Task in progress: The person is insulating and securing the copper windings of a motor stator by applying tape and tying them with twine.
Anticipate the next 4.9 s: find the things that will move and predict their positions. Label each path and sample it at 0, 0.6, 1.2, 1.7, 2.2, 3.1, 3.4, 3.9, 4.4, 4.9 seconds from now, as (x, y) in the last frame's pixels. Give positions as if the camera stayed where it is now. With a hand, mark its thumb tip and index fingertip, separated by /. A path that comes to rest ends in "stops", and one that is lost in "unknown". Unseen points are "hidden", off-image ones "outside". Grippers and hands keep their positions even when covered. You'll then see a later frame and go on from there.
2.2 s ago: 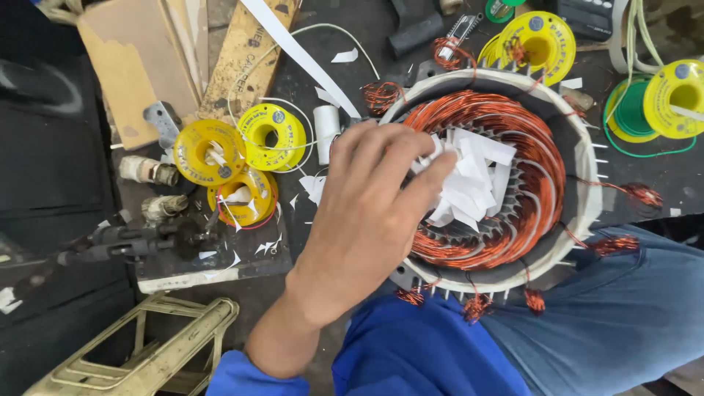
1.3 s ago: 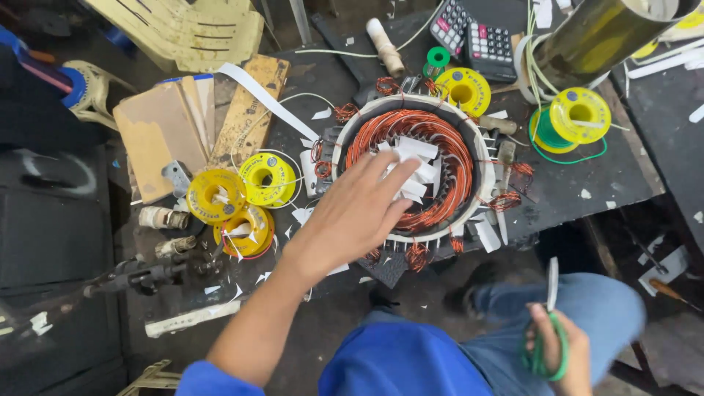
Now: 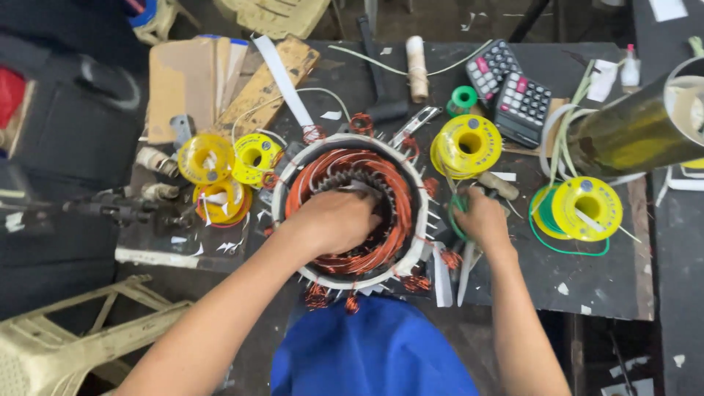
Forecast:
motor stator with copper windings: (350, 212) (368, 214) (353, 215) (343, 210) (339, 213) (332, 223) (314, 221) (337, 232) (333, 233) (321, 229)
green-handled scissors: (456, 205) hidden hidden hidden hidden hidden (431, 177) stops
left hand: (371, 219)/(365, 212) (376, 232)/(381, 205) (376, 267)/(361, 237) (312, 272)/(314, 247) (285, 221)/(302, 222) (304, 323)/(310, 261) (257, 293)/(270, 246) (315, 333)/(321, 266) (275, 337)/(291, 299) (213, 253)/(229, 248)
right hand: (448, 209)/(461, 196) (472, 182)/(472, 172) (362, 225)/(355, 209) (369, 218)/(364, 209) (349, 238)/(347, 236) (485, 340)/(510, 297) (396, 329)/(429, 275) (354, 308)/(370, 281) (390, 289)/(390, 272) (370, 281)/(346, 281)

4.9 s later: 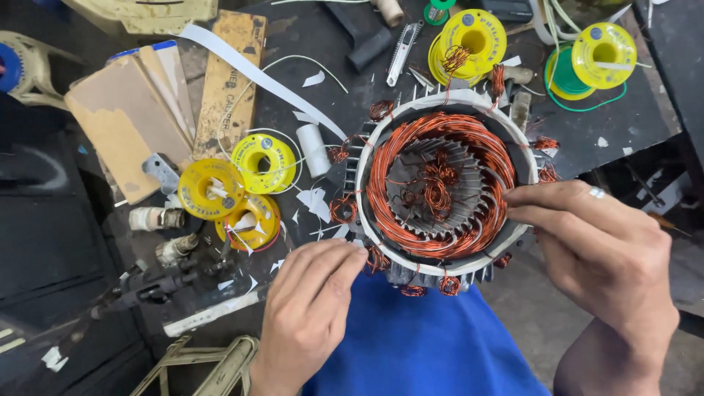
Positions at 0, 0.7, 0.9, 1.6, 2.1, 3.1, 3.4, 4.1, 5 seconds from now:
motor stator with copper windings: (443, 185) (432, 188) (430, 187) (445, 190) (446, 183) (447, 183) (452, 180) (439, 185) (468, 206)
left hand: (348, 268)/(365, 253) (422, 194)/(430, 193) (433, 212)/(424, 203) (438, 270)/(437, 239) (439, 260)/(419, 252) (454, 259)/(432, 243) (463, 254)/(441, 245) (457, 258)/(434, 250) (465, 222)/(469, 166)
right hand: (543, 207)/(510, 220) (583, 229)/(559, 244) (597, 240)/(578, 253) (590, 229)/(590, 226) (462, 255)/(472, 246) (553, 229)/(552, 219) (565, 219)/(564, 197) (478, 209)/(473, 196) (507, 198)/(515, 170)

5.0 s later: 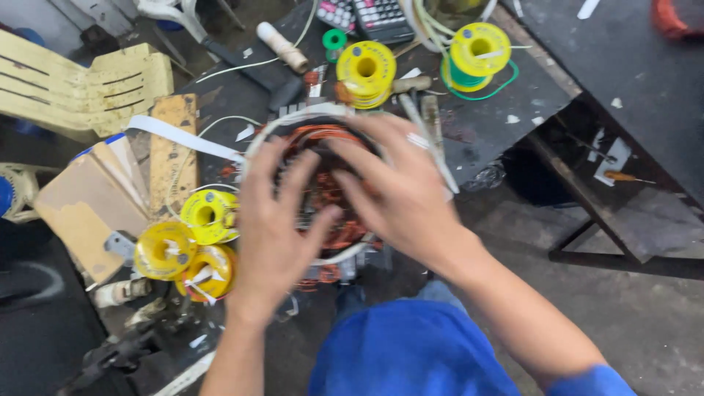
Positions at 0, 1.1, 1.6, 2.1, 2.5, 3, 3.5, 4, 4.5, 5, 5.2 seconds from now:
roll of masking tape: hidden hidden hidden outside (415, 125) (337, 223) (264, 282) (290, 321) (269, 331) (286, 338) (289, 335)
left hand: (337, 204)/(314, 154) (326, 194)/(317, 185) (336, 181)/(322, 188) (314, 178)/(313, 179) (356, 196)/(323, 153) (374, 270)/(355, 227) (293, 328)/(292, 282) (316, 368)/(311, 329) (310, 353)/(308, 321) (327, 351)/(331, 323) (314, 338)/(320, 336)
right hand: (343, 171)/(336, 146) (339, 121)/(335, 108) unknown

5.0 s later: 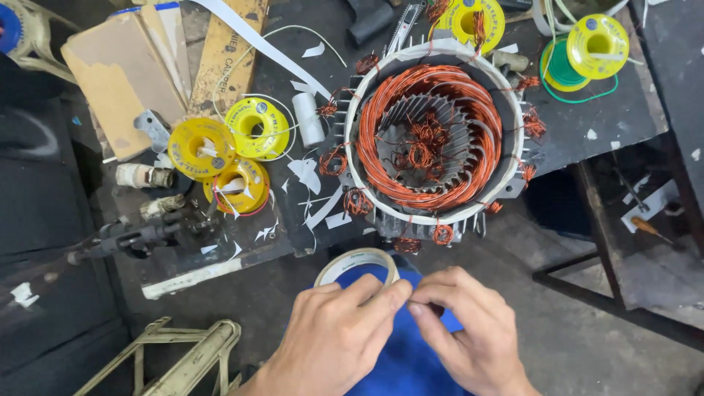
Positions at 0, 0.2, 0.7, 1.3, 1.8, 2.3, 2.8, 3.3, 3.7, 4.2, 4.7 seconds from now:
roll of masking tape: (356, 284) (364, 282) (365, 268) (296, 204) (305, 199) (373, 219) (378, 214) (377, 216) (378, 217) (375, 213) (373, 213)
small piece of masking tape: hidden hidden hidden (534, 212) (565, 198) (514, 196) (468, 195) (474, 194) (478, 188) (474, 200) (470, 197)
left hand: (395, 309)/(406, 283) (395, 293)/(398, 292) (406, 288)/(410, 288) (332, 227)/(293, 209) (370, 239)/(352, 243) (441, 241)/(451, 229) (432, 235)/(446, 219) (449, 246)/(445, 221) stops
right hand: (412, 304)/(416, 299) (413, 293)/(415, 292) (430, 277)/(423, 284) (542, 211)/(549, 207) (531, 232)/(581, 190) (503, 211)/(505, 197) (479, 195)/(476, 185) (472, 192)/(480, 187) (471, 194)/(493, 170) (475, 200)/(484, 189) (471, 199)/(476, 188)

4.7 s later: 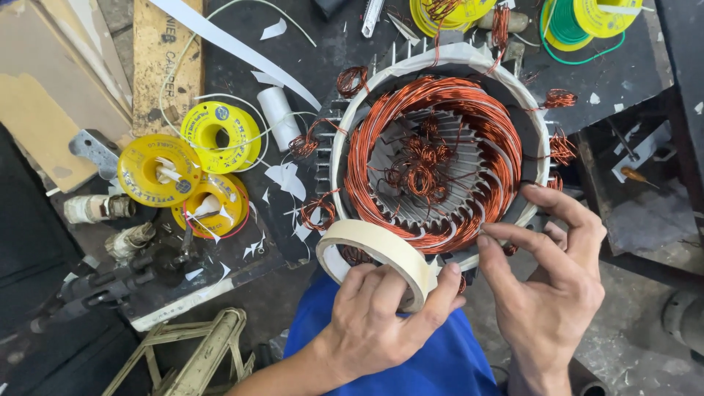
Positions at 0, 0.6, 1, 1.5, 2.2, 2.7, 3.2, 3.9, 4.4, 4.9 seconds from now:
roll of masking tape: (374, 264) (360, 267) (359, 267) (358, 266) (328, 275) (300, 237) (303, 234) (303, 227) (305, 224) (316, 252)
left hand: (464, 299)/(455, 269) (461, 310)/(448, 280) (454, 305)/(447, 279) (451, 300)/(446, 280) (390, 299)/(408, 292) (347, 253)/(377, 229) (349, 248)/(379, 225) (347, 246)/(379, 226) (352, 243)/(380, 226) (364, 293)/(407, 291)
right hand: (483, 233)/(490, 224) (483, 231)/(506, 205) (484, 232)/(484, 230) (485, 231)/(492, 215) (548, 248)/(552, 235) (525, 238)/(524, 241) (484, 236)/(485, 215) (485, 228)/(494, 229) (497, 231)/(492, 224) (479, 235)/(495, 246)

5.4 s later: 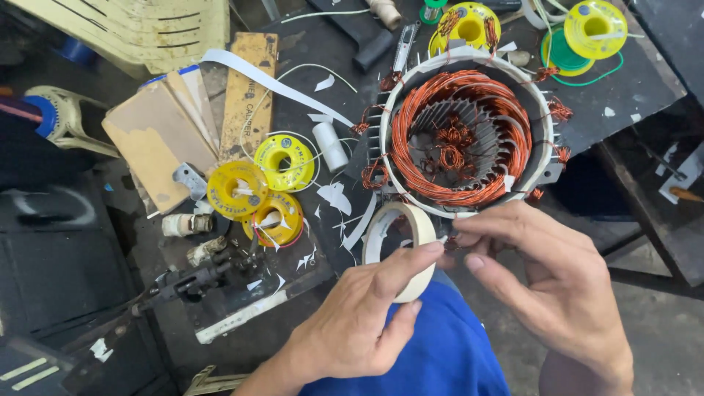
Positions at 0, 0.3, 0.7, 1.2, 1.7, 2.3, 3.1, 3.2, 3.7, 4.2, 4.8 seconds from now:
roll of masking tape: (398, 251) (408, 249) (425, 214) (434, 171) (386, 153) (380, 146) (382, 146) (382, 145) (381, 143) (380, 142) (376, 141)
small piece of masking tape: hidden hidden hidden hidden (578, 120) (548, 128) (531, 132) (531, 132) (528, 130) (513, 113) hidden
left hand: (417, 304)/(429, 249) (459, 298)/(453, 229) (473, 220)/(480, 204) (506, 183)/(498, 171) (439, 163)/(423, 145) (432, 149)/(427, 133) (425, 144)/(430, 131) (425, 144)/(429, 131) (426, 143)/(429, 127) (428, 140)/(428, 124) (424, 136)/(423, 121)
right hand: (469, 260)/(458, 230) (470, 270)/(469, 256) (493, 221)/(492, 218) (509, 166)/(500, 178) (577, 123)/(588, 115) (554, 132)/(559, 84) (542, 133)/(555, 109) (541, 131)/(554, 110) (535, 132)/(551, 117) (521, 112)/(534, 101) (506, 116)/(531, 87)

